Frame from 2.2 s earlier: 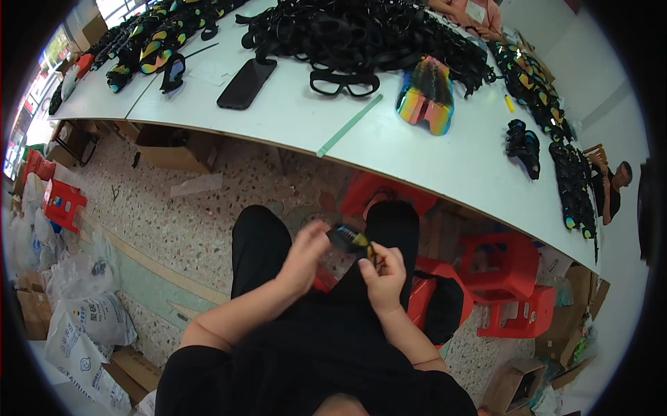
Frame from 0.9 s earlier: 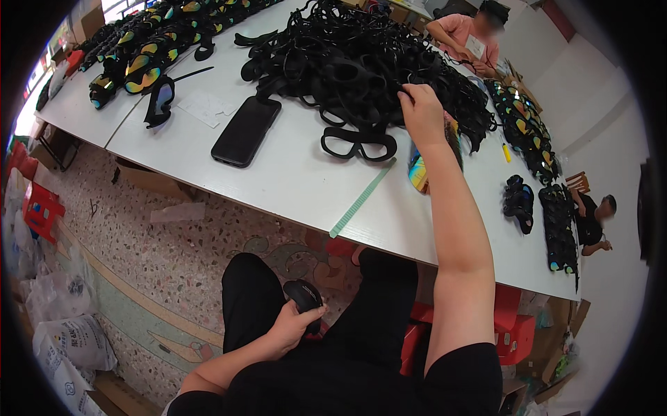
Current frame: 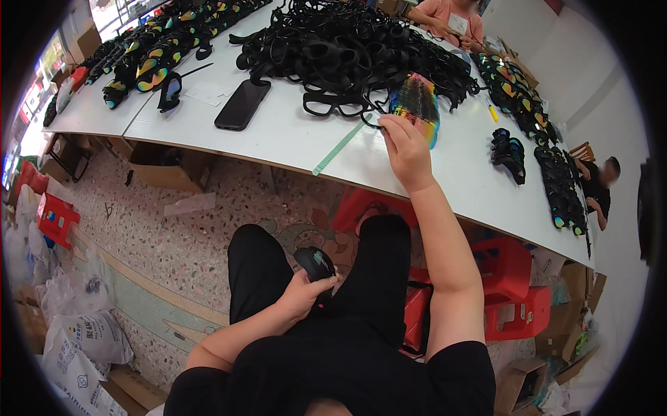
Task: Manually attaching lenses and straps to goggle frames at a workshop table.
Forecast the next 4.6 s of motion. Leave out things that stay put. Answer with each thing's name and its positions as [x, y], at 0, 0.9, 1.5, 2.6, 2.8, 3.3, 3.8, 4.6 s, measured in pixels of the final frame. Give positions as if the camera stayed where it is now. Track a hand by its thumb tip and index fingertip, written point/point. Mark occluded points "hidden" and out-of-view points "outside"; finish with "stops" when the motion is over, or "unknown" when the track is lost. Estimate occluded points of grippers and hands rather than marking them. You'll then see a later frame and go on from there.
black goggles with mirrored lens: [316, 266] [348, 249] [361, 264] [369, 292] stops
thin black goggle rim: [376, 110] [397, 270] [376, 285] [368, 291] stops
left hand: [333, 276]/[333, 269] [366, 270]/[368, 252] [372, 286]/[373, 268] [350, 259]/[351, 250] [381, 281]/[375, 259] [376, 285]/[374, 265] [373, 293]/[374, 271] [366, 276]/[367, 270]
right hand: [385, 132]/[382, 121] [403, 265]/[403, 255] [381, 274]/[385, 262] [387, 275]/[386, 269] [382, 270]/[381, 262] [382, 294]/[389, 288] [384, 291]/[385, 279] [379, 289]/[380, 276]

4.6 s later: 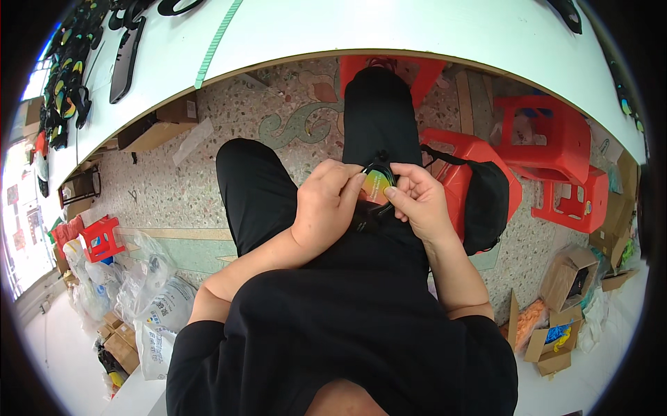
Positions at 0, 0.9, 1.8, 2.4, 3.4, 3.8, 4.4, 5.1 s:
black goggles with mirrored lens: [373, 196] [379, 194] [374, 195] [368, 173] [391, 204] [391, 204] [387, 201] [366, 199]
thin black goggle rim: [374, 194] [379, 194] [374, 195] [368, 175] [391, 204] [391, 204] [387, 201] [366, 200]
left hand: [360, 178]/[359, 171] [371, 181]/[368, 179] [366, 207]/[351, 199] [327, 168]/[324, 161] [392, 188]/[387, 183] [391, 194]/[388, 186] [382, 189]/[371, 185] [359, 218]/[347, 194]
right hand: [386, 191]/[387, 168] [397, 166]/[406, 172] [390, 207]/[397, 168] [373, 209]/[402, 162] [403, 189]/[404, 181] [401, 194]/[401, 185] [386, 209]/[403, 181] [369, 193]/[364, 162]

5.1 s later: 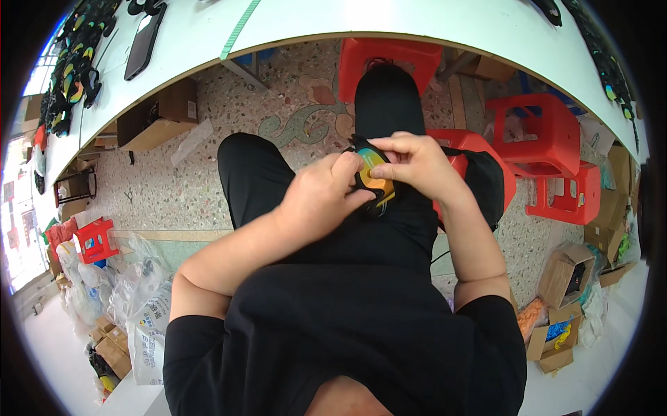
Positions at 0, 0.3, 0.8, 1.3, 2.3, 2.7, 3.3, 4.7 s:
black goggles with mirrored lens: [373, 177] [363, 190] [361, 183] [372, 185] [369, 192] [373, 197] [370, 192] [366, 200]
thin black goggle rim: [373, 178] [362, 192] [362, 183] [374, 186] [369, 192] [373, 197] [369, 191] [366, 200]
left hand: [367, 195]/[356, 168] [353, 199]/[363, 153] [359, 194]/[348, 166] [365, 200]/[358, 160] [362, 204]/[360, 173] [363, 205]/[361, 181] [362, 192]/[356, 176] [355, 211]/[354, 179]
right hand: [375, 173]/[369, 144] [358, 178]/[359, 163] [377, 205]/[379, 187] [383, 203]/[385, 171] [371, 211]/[375, 171] [371, 220]/[372, 182] [365, 210]/[372, 178] [370, 210]/[377, 180]

